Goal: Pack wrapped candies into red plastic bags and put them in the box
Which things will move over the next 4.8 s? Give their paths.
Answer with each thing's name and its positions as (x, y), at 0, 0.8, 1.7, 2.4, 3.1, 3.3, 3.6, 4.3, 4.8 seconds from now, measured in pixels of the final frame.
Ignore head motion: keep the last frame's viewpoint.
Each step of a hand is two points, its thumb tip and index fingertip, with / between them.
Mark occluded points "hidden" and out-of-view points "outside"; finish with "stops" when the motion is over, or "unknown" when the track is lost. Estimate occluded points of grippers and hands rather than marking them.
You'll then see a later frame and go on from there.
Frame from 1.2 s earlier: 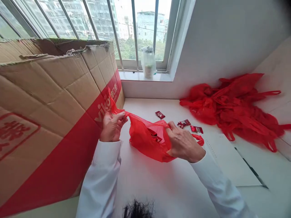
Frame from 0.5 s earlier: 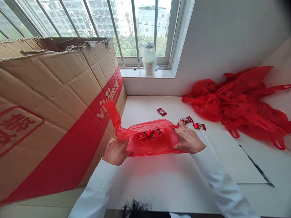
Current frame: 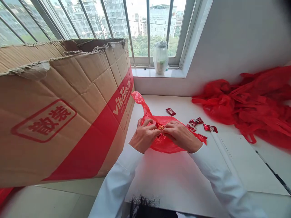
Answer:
red plastic bag of candies: (163, 136) (158, 141) (159, 140) (157, 141) (158, 142) (159, 142) (160, 141) (159, 140) (163, 139)
left hand: (156, 133)/(160, 134) (142, 148)/(145, 138) (147, 138)/(151, 135) (148, 152)/(150, 137) (143, 143)/(145, 139) (144, 137)/(145, 138) (144, 135)/(145, 137) (150, 139)/(152, 136) (156, 139)/(159, 132)
right hand: (166, 135)/(162, 135) (170, 150)/(169, 134) (168, 144)/(165, 133) (160, 139)/(159, 134) (168, 136)/(169, 138) (170, 134)/(170, 138) (170, 133)/(171, 139) (167, 132)/(166, 136) (167, 146)/(172, 142)

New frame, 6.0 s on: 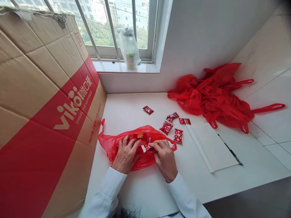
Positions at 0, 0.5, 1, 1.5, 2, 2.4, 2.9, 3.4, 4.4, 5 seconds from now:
red plastic bag of candies: (140, 147) (140, 149) (144, 148) (137, 151) (134, 152) (139, 151) (135, 150) (136, 155) (134, 164) (137, 159)
left hand: (136, 152)/(141, 141) (139, 155)/(142, 155) (149, 157)/(153, 152) (119, 150)/(122, 145) (118, 157)/(121, 147) (116, 155)/(119, 145) (107, 151)/(107, 142) (104, 156)/(102, 143) (93, 156)/(89, 143) (135, 168)/(120, 135)
right hand: (159, 151)/(148, 145) (159, 155)/(151, 154) (160, 150)/(157, 144) (147, 149)/(146, 147) (142, 147)/(140, 141) (154, 143)/(151, 140) (126, 147)/(126, 146) (165, 141)/(161, 135) (174, 113)/(170, 103) (175, 118)/(170, 111)

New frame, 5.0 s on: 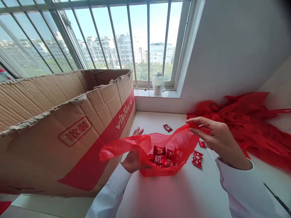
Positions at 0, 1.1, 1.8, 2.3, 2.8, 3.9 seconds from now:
red plastic bag of candies: (160, 155) (158, 156) (163, 152) (152, 156) (159, 157) (160, 159)
right hand: (190, 128)/(186, 123) (147, 133)/(146, 135) (159, 134)/(166, 138) (163, 132)/(163, 136) (168, 139)/(163, 136) (168, 144)/(164, 146)

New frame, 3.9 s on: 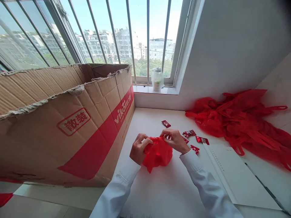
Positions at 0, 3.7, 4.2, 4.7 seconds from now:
red plastic bag of candies: (157, 153) (151, 165) (152, 168) hidden
left hand: (150, 143)/(153, 146) outside (61, 155)/(67, 150) (74, 160)/(80, 154)
right hand: (165, 139)/(162, 141) (157, 161)/(151, 161) (161, 169)/(155, 167) unknown

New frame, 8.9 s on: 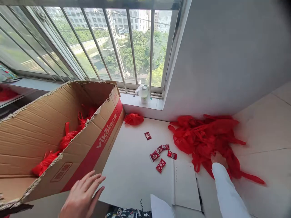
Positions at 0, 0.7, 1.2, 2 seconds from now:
small knotted red plastic bag: hidden (146, 164) (140, 161) (140, 166)
left hand: (106, 188)/(109, 180) (126, 182)/(130, 178) (141, 170)/(139, 166) (139, 170)/(138, 167)
right hand: (211, 151)/(213, 151) (155, 167)/(153, 167) (150, 164)/(149, 160) (145, 168)/(144, 168)

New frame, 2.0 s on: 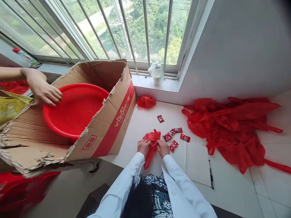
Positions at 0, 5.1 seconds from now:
left hand: (152, 146)/(150, 144) (98, 148)/(102, 144)

